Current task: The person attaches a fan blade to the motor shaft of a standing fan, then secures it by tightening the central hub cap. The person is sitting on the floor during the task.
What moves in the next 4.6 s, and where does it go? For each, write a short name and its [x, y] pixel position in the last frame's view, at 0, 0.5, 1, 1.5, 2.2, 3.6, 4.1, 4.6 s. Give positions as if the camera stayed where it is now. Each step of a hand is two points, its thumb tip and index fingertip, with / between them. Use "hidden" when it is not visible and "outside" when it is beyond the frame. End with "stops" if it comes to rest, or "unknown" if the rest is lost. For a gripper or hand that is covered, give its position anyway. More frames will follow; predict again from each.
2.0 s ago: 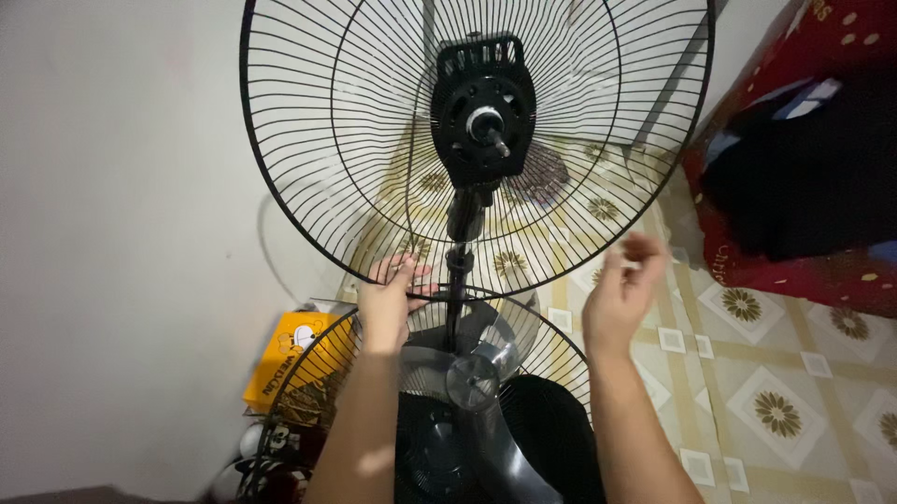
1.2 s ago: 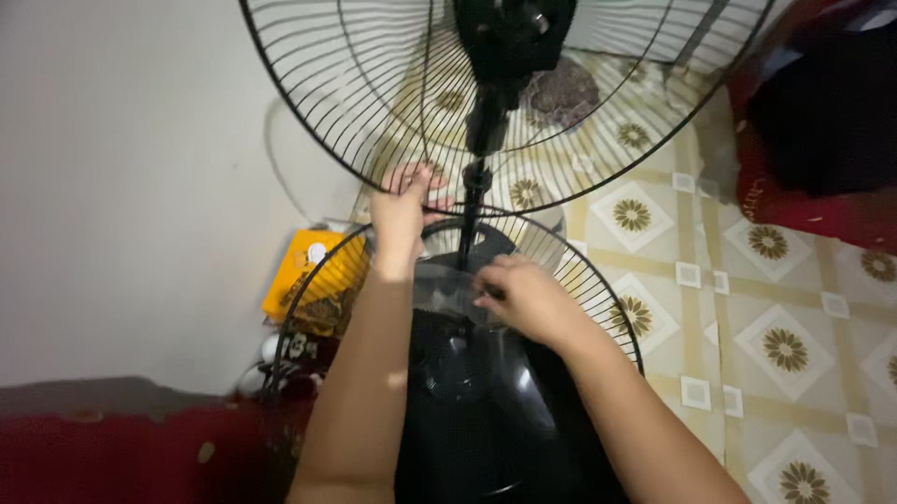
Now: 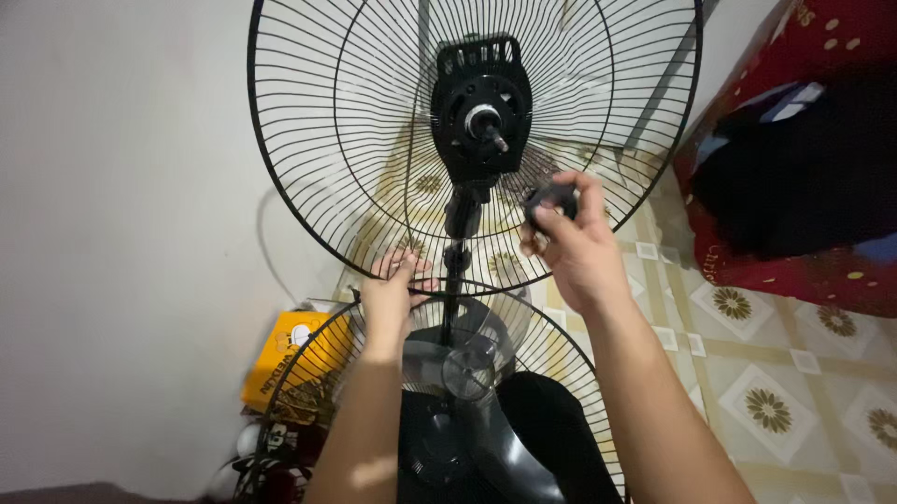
black plastic lock nut: [551, 206] [518, 153] [491, 134] [482, 129] [491, 130] stops
right hand: [534, 216]/[558, 179] [488, 178]/[522, 120] [462, 163]/[488, 105] [459, 154]/[484, 99] [478, 156]/[503, 99] [477, 173]/[518, 103] [476, 154]/[515, 115] [480, 174]/[520, 156]

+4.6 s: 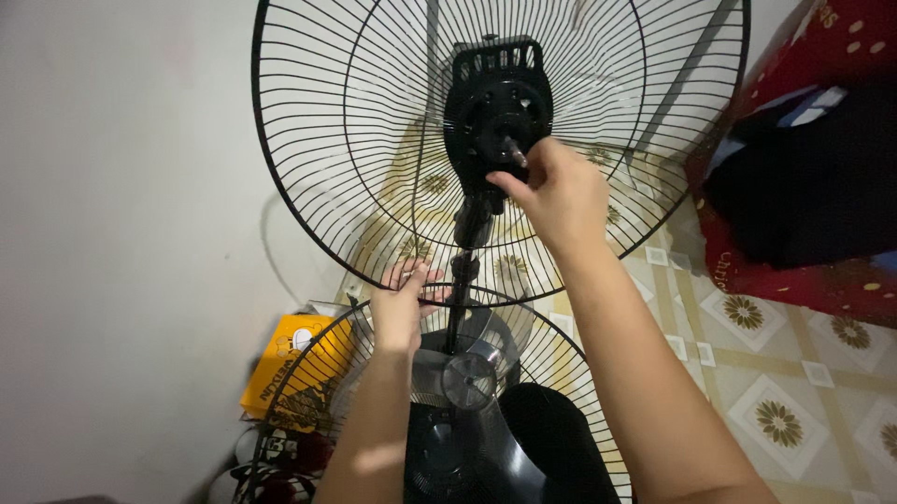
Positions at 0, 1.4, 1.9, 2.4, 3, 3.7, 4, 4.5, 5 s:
right hand: [493, 181]/[534, 164] [519, 167]/[529, 113] [503, 168]/[532, 155] [508, 172]/[536, 128] [496, 179]/[522, 168] [504, 171]/[540, 139] [493, 181]/[524, 164] [504, 180]/[540, 127] [487, 195]/[516, 164]

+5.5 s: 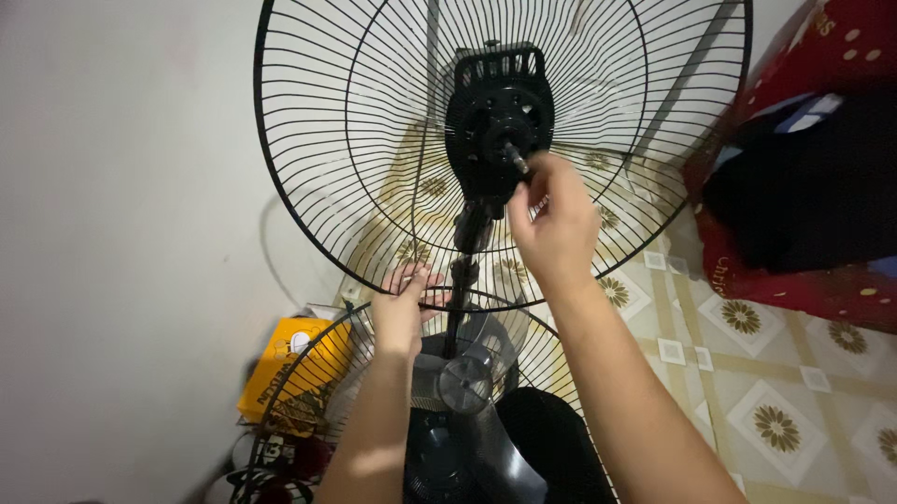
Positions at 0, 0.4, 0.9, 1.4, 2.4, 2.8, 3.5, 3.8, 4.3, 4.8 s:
right hand: [518, 188]/[529, 161] [520, 191]/[533, 148] [500, 206]/[508, 176] [523, 186]/[538, 139] [528, 187]/[539, 133] [496, 219]/[520, 163] [508, 178]/[538, 133] [495, 199]/[528, 158] [513, 186]/[540, 140] [502, 202]/[534, 150]

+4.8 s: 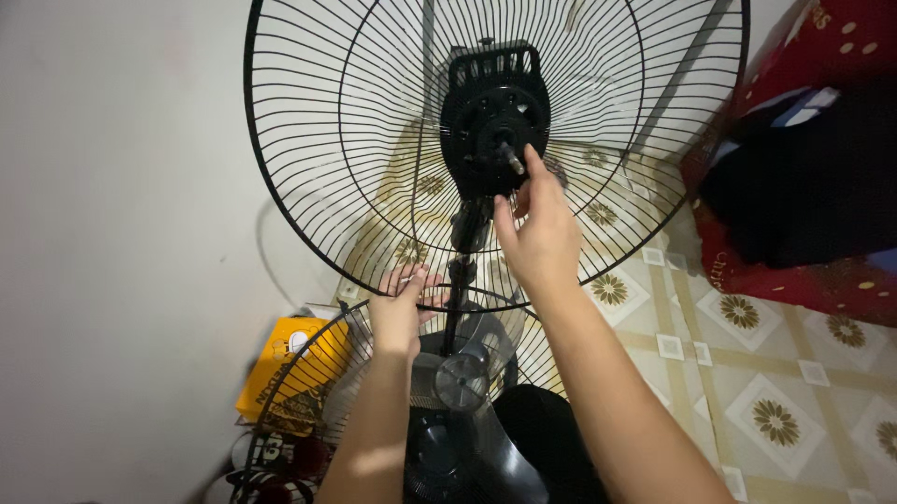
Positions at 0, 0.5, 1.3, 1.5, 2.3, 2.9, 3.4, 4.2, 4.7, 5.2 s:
right hand: [500, 200]/[531, 147] [474, 221]/[532, 159] [502, 174]/[525, 108] [490, 170]/[530, 114] [486, 185]/[541, 134] [493, 172]/[493, 107] [482, 170]/[507, 106] [473, 165]/[529, 153] [490, 176]/[529, 160] [484, 190]/[523, 151]

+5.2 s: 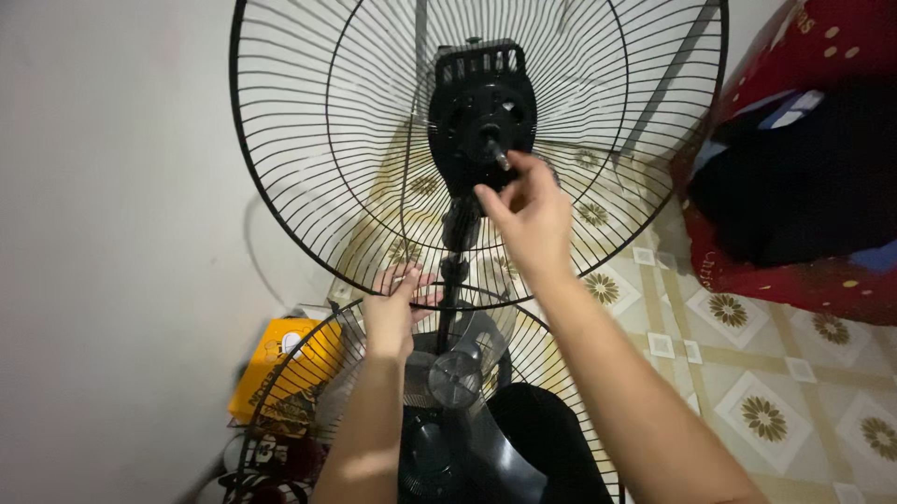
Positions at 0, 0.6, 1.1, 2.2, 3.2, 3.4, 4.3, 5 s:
black plastic lock nut: [489, 139] [501, 142] [496, 141] [504, 150] stops
translucent gray three-blade fan propeller: [454, 378] [454, 378] [454, 378] [454, 378] [459, 397] [459, 401] [450, 438] [421, 385]
left hand: [413, 270]/[415, 265] [412, 270]/[414, 263] [411, 269]/[416, 264] [417, 271]/[411, 256] [452, 390]/[433, 358] [458, 441]/[452, 346] [438, 471]/[464, 377] [380, 354]/[447, 337]
right hand: [478, 189]/[515, 150] [464, 165]/[524, 132] [457, 141]/[521, 151] [482, 253]/[517, 235] [473, 363]/[480, 356] [479, 358]/[484, 354] [503, 340]/[502, 345] [500, 342]/[494, 348]

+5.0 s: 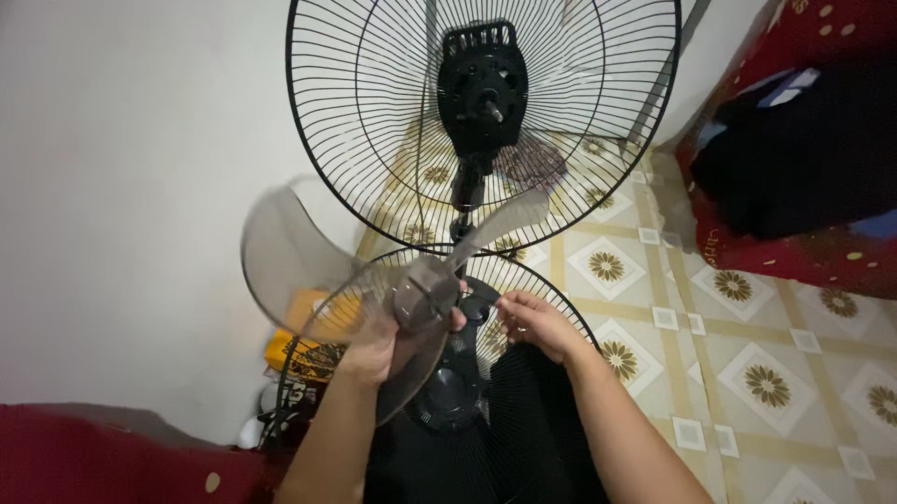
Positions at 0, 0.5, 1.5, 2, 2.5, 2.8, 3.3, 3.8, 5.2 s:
translucent gray three-blade fan propeller: [423, 293] [423, 278] [456, 272] [455, 277] [480, 296] [474, 305] [408, 281] [449, 282] [509, 130]
left hand: [392, 286]/[451, 278] [384, 285]/[459, 269] [442, 312]/[451, 281] [441, 306]/[448, 281] [477, 313]/[437, 279] [481, 325]/[454, 287] [410, 305]/[377, 274] [439, 307]/[432, 283] [525, 405]/[511, 349]
right hand: [504, 301]/[499, 308] [491, 310]/[458, 324] [499, 310]/[490, 301] [501, 316]/[494, 305] [542, 316]/[537, 303] [536, 306]/[547, 301] [506, 322]/[525, 311] [490, 325]/[497, 295] [556, 142]/[558, 132]

